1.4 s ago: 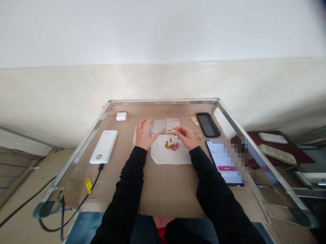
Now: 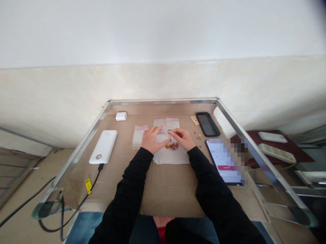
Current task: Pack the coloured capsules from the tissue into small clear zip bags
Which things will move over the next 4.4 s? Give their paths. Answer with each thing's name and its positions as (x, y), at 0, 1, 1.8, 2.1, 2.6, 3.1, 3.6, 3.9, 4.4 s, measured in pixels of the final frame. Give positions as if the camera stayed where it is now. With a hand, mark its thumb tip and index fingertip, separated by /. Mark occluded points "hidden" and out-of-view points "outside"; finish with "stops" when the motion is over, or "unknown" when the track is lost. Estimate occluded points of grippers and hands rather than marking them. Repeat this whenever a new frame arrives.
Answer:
right hand: (170, 134)/(170, 136) (169, 145)/(169, 145) (172, 142)/(172, 141) (173, 137)/(174, 137) (172, 136)/(173, 137) (171, 146)/(171, 145) (169, 147)/(171, 146) (168, 147)/(170, 145) (170, 142)/(171, 143)

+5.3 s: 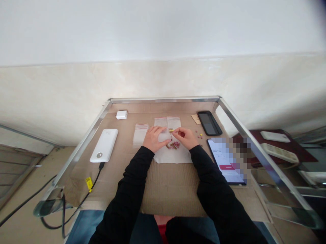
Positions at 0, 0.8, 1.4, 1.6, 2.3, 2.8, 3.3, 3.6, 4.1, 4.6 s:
left hand: (170, 141)/(167, 129) (169, 140)/(166, 128) (170, 141)/(167, 129) (171, 141)/(167, 129) (168, 135)/(163, 124) (164, 129)/(164, 132) (162, 128)/(164, 134) (161, 127)/(163, 132) (163, 128)/(164, 134) (163, 129)/(164, 136)
right hand: (173, 134)/(173, 134) (173, 140)/(172, 138) (174, 133)/(174, 133) (172, 134)/(172, 135) (173, 132)/(174, 134) (173, 133)/(171, 130) (173, 134)/(170, 130) (172, 133)/(170, 128) (173, 130)/(169, 136) (173, 131)/(168, 138)

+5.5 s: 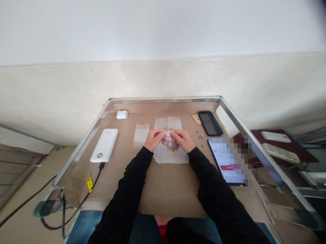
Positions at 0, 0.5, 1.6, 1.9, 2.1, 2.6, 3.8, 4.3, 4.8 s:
small clear zip bag: (168, 142) (168, 143) (168, 142) (168, 141) (169, 140) (168, 124) (167, 124) (166, 124) (163, 124)
left hand: (167, 131)/(166, 139) (170, 136)/(168, 143) (168, 133)/(167, 141) (164, 130)/(164, 139) (164, 130)/(164, 138) (164, 130)/(160, 127) stops
right hand: (171, 133)/(171, 140) (169, 135)/(171, 142) (169, 134)/(169, 142) (172, 131)/(174, 139) (173, 130)/(174, 139) (180, 125)/(178, 123) (177, 127)/(174, 129) stops

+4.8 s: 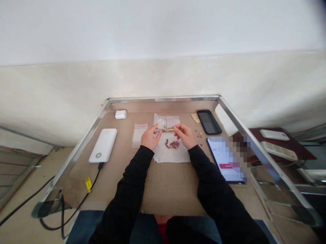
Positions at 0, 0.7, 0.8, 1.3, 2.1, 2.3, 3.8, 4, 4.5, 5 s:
small clear zip bag: (140, 134) (144, 130) (144, 129) (143, 128) (164, 137) (164, 137) (159, 135) (160, 135) (160, 135) (165, 138)
left hand: (161, 131)/(159, 125) (150, 130)/(141, 121) (150, 130)/(141, 121) (148, 130)/(140, 120) (168, 142)/(170, 126) (169, 143)/(171, 127) (165, 137)/(162, 127) (165, 137)/(163, 127) (166, 138)/(164, 127) (172, 142)/(171, 131)
right hand: (174, 128)/(172, 130) (175, 128)/(173, 130) (175, 128)/(173, 130) (175, 128)/(173, 130) (167, 138)/(168, 138) (167, 139)/(168, 138) (173, 148)/(173, 146) (174, 148)/(173, 147) (173, 146)/(173, 146) (172, 136)/(172, 136)

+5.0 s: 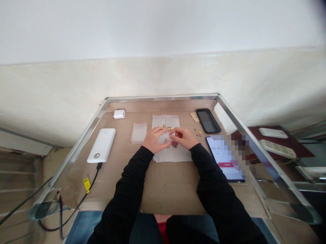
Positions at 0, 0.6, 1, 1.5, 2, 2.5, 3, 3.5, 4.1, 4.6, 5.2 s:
left hand: (171, 142)/(170, 130) (166, 138)/(163, 128) (166, 138)/(164, 128) (170, 142)/(169, 131) (166, 139)/(165, 129) (165, 138)/(164, 127) (166, 139)/(164, 128) (169, 140)/(167, 129) (164, 136)/(162, 126) stops
right hand: (171, 136)/(171, 136) (169, 146)/(170, 143) (170, 147)/(169, 146) (170, 137)/(170, 136) (168, 137)/(169, 137) (168, 148)/(168, 146) (171, 137)/(171, 137) (168, 135)/(168, 137) (169, 138)/(168, 137) (167, 142)/(167, 140) (168, 141)/(169, 140)

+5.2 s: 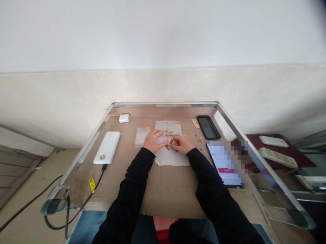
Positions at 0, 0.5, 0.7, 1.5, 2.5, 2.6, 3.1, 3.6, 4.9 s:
small clear zip bag: (162, 139) (162, 139) (162, 139) (164, 139) (168, 144) (168, 144) (168, 143) (167, 145) (167, 146)
left hand: (167, 141)/(165, 131) (167, 141)/(166, 131) (167, 141)/(166, 132) (170, 142)/(169, 132) (166, 134)/(166, 139) (165, 134)/(166, 140) (165, 134)/(166, 141) (167, 135)/(168, 143) (170, 138)/(169, 144)
right hand: (170, 145)/(171, 144) (168, 147)/(168, 146) (169, 145)/(169, 145) (169, 139)/(169, 142) (175, 135)/(173, 131) (175, 135)/(173, 131) (175, 135)/(172, 131) (172, 137)/(168, 133) (170, 138)/(166, 134)

